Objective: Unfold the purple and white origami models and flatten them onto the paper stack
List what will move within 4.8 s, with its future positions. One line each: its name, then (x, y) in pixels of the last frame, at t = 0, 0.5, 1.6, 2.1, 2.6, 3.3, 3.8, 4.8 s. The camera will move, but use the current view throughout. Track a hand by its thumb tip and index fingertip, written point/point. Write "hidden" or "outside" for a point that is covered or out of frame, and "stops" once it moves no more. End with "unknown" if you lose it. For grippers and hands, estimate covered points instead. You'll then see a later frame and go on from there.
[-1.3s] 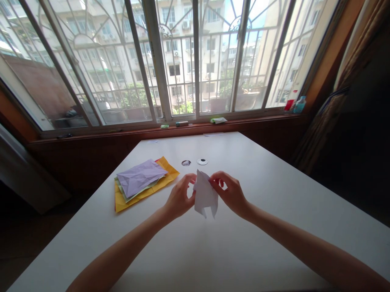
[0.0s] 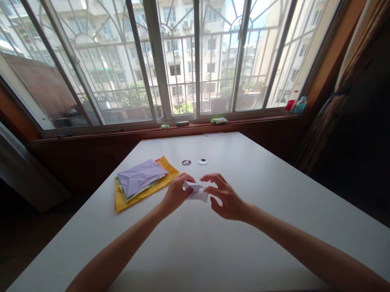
white origami paper: (196, 191) (192, 191) (192, 188) (200, 207) (200, 179) (204, 180) (205, 179) (206, 173)
left hand: (190, 188)/(195, 186) (189, 183)/(191, 180) (195, 189)/(197, 177) (200, 195)/(208, 188) (196, 187)/(201, 181) (194, 180)/(189, 181) (188, 176)/(185, 178) (189, 175)/(184, 178)
right hand: (211, 199)/(204, 197) (203, 206)/(197, 205) (209, 180)/(211, 178) (215, 184)/(213, 173) (214, 177)/(211, 169) (219, 165)/(217, 161) (217, 167)/(215, 163) (224, 161)/(225, 160)

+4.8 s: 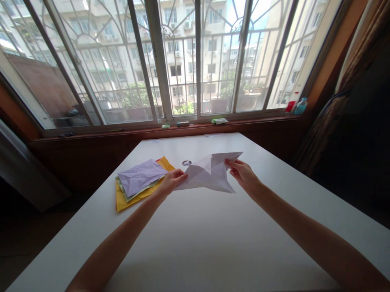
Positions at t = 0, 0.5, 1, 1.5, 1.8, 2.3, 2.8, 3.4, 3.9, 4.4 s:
white origami paper: (207, 173) (208, 173) (207, 172) (207, 172) (207, 173) (195, 183) (193, 186) (190, 182) (194, 181) (196, 177)
left hand: (190, 175)/(185, 178) (189, 175)/(184, 179) (187, 173)/(181, 178) (188, 173)/(182, 180) (193, 181)/(188, 169) (184, 175)/(186, 175) (184, 178)/(185, 175) (172, 171)/(174, 167) (174, 173)/(175, 168) unknown
right hand: (225, 162)/(226, 160) (227, 158)/(228, 160) (229, 158)/(231, 159) (229, 158)/(231, 160) (224, 162)/(226, 164) (220, 165)/(223, 167) (212, 213)/(199, 192) (210, 195)/(211, 197) (219, 182)/(219, 178) (223, 161)/(219, 159)

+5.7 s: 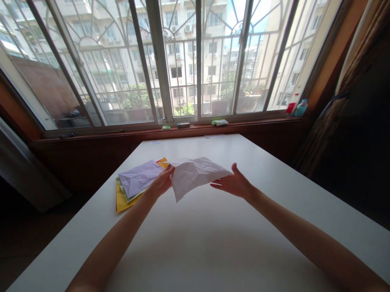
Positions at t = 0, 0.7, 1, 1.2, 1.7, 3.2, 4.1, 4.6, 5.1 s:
white origami paper: (196, 174) (200, 181) (200, 182) (197, 181) (197, 178) (200, 182) (165, 161) (144, 175) (146, 174)
left hand: (176, 168)/(177, 166) (181, 179)/(186, 166) (183, 177)/(186, 166) (182, 177)/(184, 165) (182, 174)/(181, 165) (184, 179)/(184, 172) (152, 163)/(151, 164) (125, 168)/(120, 166) (152, 178)/(148, 173)
right hand: (232, 161)/(210, 170) (227, 176)/(209, 175) (221, 178)/(209, 174) (216, 177)/(209, 174) (215, 177)/(215, 174) (217, 173)/(218, 175) (215, 179)/(214, 181) stops

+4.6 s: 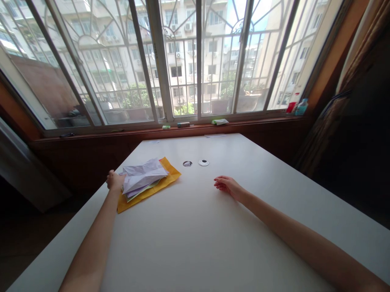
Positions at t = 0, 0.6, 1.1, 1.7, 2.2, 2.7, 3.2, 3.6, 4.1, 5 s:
white origami paper: (144, 174) (146, 174) (164, 184) (164, 183) (162, 186) (164, 185) (164, 185) (162, 187) (164, 186) (163, 181)
stack of colored paper sheets: (147, 187) (148, 186) (165, 198) stops
left hand: (125, 168)/(120, 166) (152, 177)/(148, 173) (171, 188)/(165, 180) (164, 186)/(164, 179) (157, 186)/(154, 179) (163, 180)/(160, 178) (168, 180)/(166, 175) (160, 177)/(154, 172) (159, 176)/(148, 173) (160, 192)/(160, 183)
right hand: (216, 180)/(215, 181) (215, 181)/(214, 181) (176, 175)/(177, 177) (158, 173)/(158, 171) (158, 183)/(160, 176) (169, 177)/(171, 172) (163, 180)/(163, 175) (163, 177)/(170, 169) (166, 175)/(177, 166) (162, 183)/(158, 177)

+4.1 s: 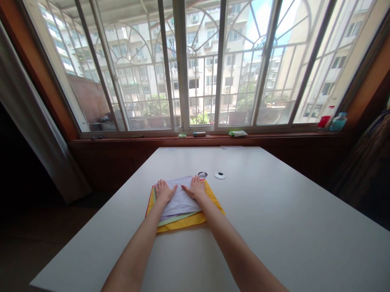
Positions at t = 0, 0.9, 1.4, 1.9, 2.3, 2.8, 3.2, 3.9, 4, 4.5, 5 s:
left hand: (175, 185)/(165, 180) (177, 203)/(177, 193) (174, 204)/(173, 195) (177, 194)/(171, 196) (179, 196)/(180, 189) (179, 198)/(177, 188) (179, 201)/(177, 191) (173, 190)/(172, 190) (174, 189)/(175, 187) (173, 189)/(166, 183) (182, 207)/(182, 190)
right hand: (183, 185)/(194, 177) (179, 193)/(175, 186) (185, 203)/(187, 192) (181, 195)/(188, 194) (182, 196)/(178, 191) (172, 193)/(171, 189) (169, 192)/(169, 186) (183, 184)/(182, 178) (181, 187)/(180, 182) (185, 204)/(186, 193) (213, 195)/(212, 188)

